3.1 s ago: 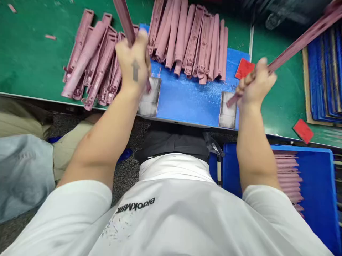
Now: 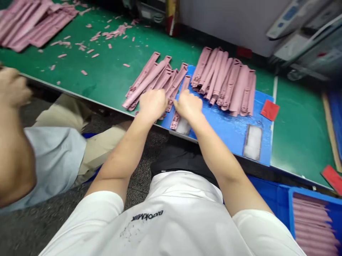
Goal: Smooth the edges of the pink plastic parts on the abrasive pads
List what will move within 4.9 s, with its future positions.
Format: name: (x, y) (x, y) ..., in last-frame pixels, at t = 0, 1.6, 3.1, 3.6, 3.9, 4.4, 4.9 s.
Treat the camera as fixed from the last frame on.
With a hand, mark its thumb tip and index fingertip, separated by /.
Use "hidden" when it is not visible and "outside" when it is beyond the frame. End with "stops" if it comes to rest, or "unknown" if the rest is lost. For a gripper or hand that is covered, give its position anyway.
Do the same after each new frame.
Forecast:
long pink plastic shell: (163, 84) (215, 73) hidden hidden hidden (156, 129) (156, 134)
long pink plastic shell: (177, 85) (335, 109) hidden (310, 104) (247, 64) (318, 85) (263, 120)
long pink plastic shell: hidden hidden hidden hidden hidden (322, 100) (310, 116)
left hand: (167, 98)/(164, 99) (217, 108)/(194, 121) unknown
right hand: (175, 99)/(181, 93) (266, 118)/(256, 133) unknown

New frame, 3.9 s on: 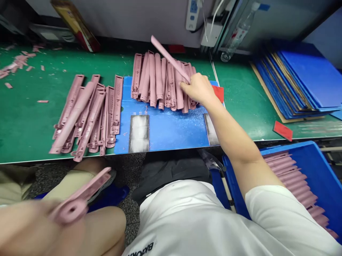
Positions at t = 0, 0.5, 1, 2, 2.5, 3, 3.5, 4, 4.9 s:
long pink plastic shell: hidden (57, 183) (77, 181) (84, 166) (193, 117) (185, 119) (178, 121) (79, 104) (166, 93)
long pink plastic shell: (172, 60) (232, 63) (212, 105) (229, 78) (262, 102) (234, 107) (228, 101) (172, 61) (209, 96)
long pink plastic shell: hidden (237, 76) (239, 89) (242, 79) (297, 123) (273, 109) (251, 110) (186, 77) (187, 82)
right hand: (180, 85)/(188, 88) (215, 96)/(221, 103) (218, 114)/(221, 113) (222, 103)/(231, 88) (262, 106)/(262, 88) (212, 105)/(206, 101) (208, 106)/(202, 99) (180, 74)/(185, 71) (209, 114)/(216, 128)

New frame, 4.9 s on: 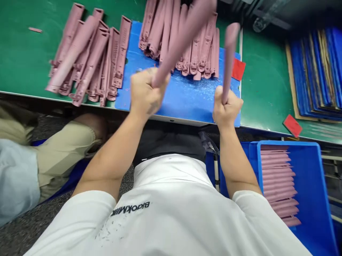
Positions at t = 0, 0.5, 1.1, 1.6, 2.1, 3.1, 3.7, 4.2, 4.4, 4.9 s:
long pink plastic shell: (182, 43) (189, 58) (69, 31) (57, 43) outside (129, 56) outside outside outside outside
long pink plastic shell: (229, 64) (211, 73) (298, 84) (282, 105) (277, 93) (308, 39) (292, 55) (287, 54) (294, 58) (273, 43)
left hand: (164, 63)/(141, 89) (166, 73)/(146, 98) (139, 58)/(128, 94) (131, 58)/(116, 85) (131, 46)/(124, 87) (142, 44)/(133, 47) (126, 13)/(119, 55) (118, 10)/(117, 55) (122, 10)/(118, 56) (139, 17)/(129, 42)
right hand: (223, 87)/(225, 107) (217, 88)/(217, 106) (258, 83)/(241, 106) (261, 84)/(248, 108) (262, 82)/(250, 111) (267, 48)/(254, 71) (274, 58)/(253, 86) (275, 58)/(255, 86) (273, 55)/(252, 84) (254, 41)/(243, 70)

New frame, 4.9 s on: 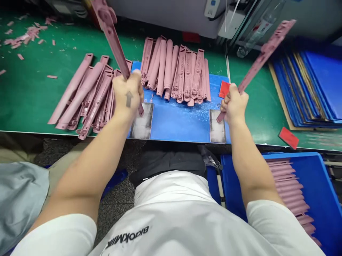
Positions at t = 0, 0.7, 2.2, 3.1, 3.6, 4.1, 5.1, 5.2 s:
long pink plastic shell: (116, 48) (126, 38) (105, 58) (122, 40) (120, 47) (127, 44) (152, 58) (152, 58)
long pink plastic shell: (256, 68) (248, 56) (273, 67) (271, 59) (279, 67) (246, 70) (175, 62) (175, 62)
left hand: (138, 57)/(130, 76) (138, 58)/(134, 70) (141, 73)/(136, 100) (147, 69)/(143, 96) (144, 75)/(142, 101) (142, 59)/(137, 87) (81, 75)/(81, 68) (82, 79)/(81, 73)
right hand: (239, 67)/(234, 89) (225, 67)/(228, 82) (244, 80)/(231, 101) (236, 74)/(227, 94) (243, 82)/(228, 99) (235, 83)/(228, 100) (120, 91)/(129, 92) (120, 91)/(129, 92)

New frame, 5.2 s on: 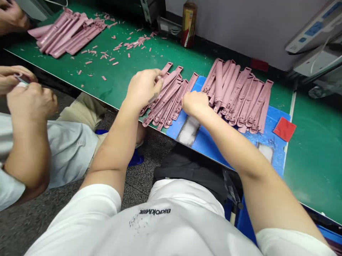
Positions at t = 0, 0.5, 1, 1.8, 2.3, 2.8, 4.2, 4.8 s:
long pink plastic shell: (219, 83) (219, 83) (219, 83) (217, 84) (217, 85) (219, 83) (132, 78) (132, 78)
long pink plastic shell: (185, 96) (180, 111) (230, 127) (241, 132) (240, 132) (240, 130) (236, 133) (238, 131)
left hand: (161, 87)/(163, 83) (152, 94)/(145, 94) (211, 107)/(202, 112) (213, 108)/(205, 108) (212, 106)/(207, 109) (214, 88)/(206, 101) (120, 89)/(120, 88) (152, 88)/(154, 93)
right hand: (178, 101)/(183, 103) (185, 127)/(187, 126) (222, 146)/(216, 150) (231, 149)/(222, 151) (231, 149)/(221, 151) (230, 150)/(221, 152) (227, 148)/(221, 151) (227, 148)/(224, 149)

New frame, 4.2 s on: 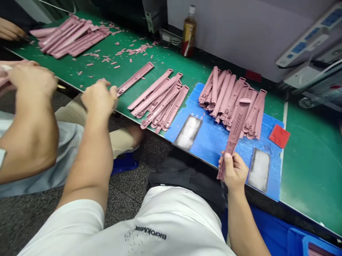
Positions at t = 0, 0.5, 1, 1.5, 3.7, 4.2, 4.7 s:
long pink plastic shell: (234, 137) (238, 133) (233, 132) (241, 136) (194, 108) (183, 105) outside
long pink plastic shell: (151, 89) (154, 85) (103, 117) (104, 113) (151, 125) (128, 126) (177, 88)
left hand: (120, 89)/(120, 88) (153, 90)/(154, 95) (107, 129)/(108, 131) (107, 127)/(103, 130) (166, 132)/(162, 134) (154, 134)/(148, 136) (199, 103)/(181, 117)
right hand: (225, 152)/(219, 155) (226, 151)/(222, 153) (223, 151)/(221, 153) (227, 153)/(224, 154) (184, 110)/(188, 103) (181, 107)/(184, 109) (295, 143)/(290, 159)

